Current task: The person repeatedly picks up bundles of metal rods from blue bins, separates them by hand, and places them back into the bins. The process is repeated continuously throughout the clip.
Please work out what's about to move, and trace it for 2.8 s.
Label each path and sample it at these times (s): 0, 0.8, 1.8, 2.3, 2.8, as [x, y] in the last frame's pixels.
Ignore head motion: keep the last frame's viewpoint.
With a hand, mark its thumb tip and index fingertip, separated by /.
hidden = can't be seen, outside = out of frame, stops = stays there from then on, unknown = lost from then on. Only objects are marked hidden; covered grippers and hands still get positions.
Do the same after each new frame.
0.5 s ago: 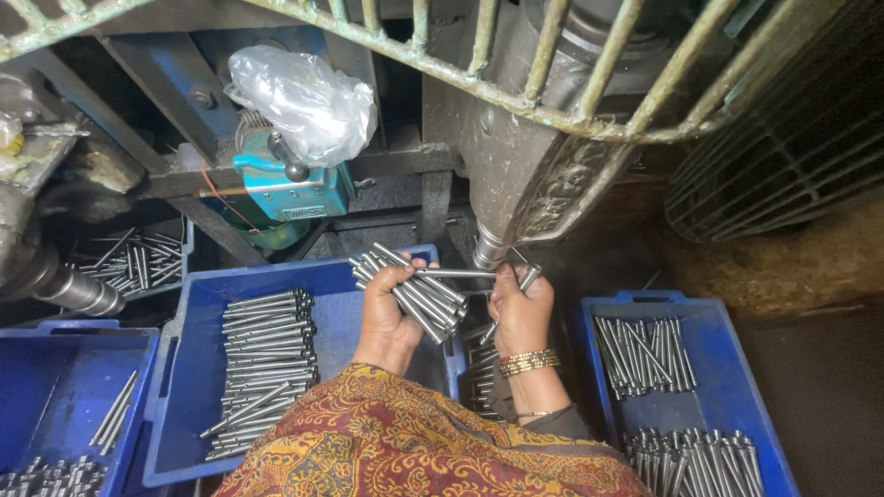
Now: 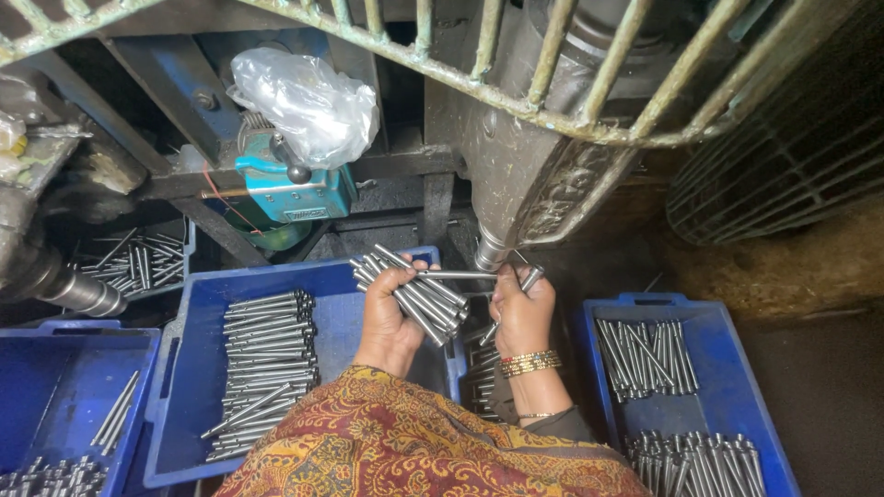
left hand: [415, 271]/[407, 255] [418, 271]/[406, 257] [421, 262]/[417, 254] [423, 262]/[412, 258] [417, 251]/[407, 257]

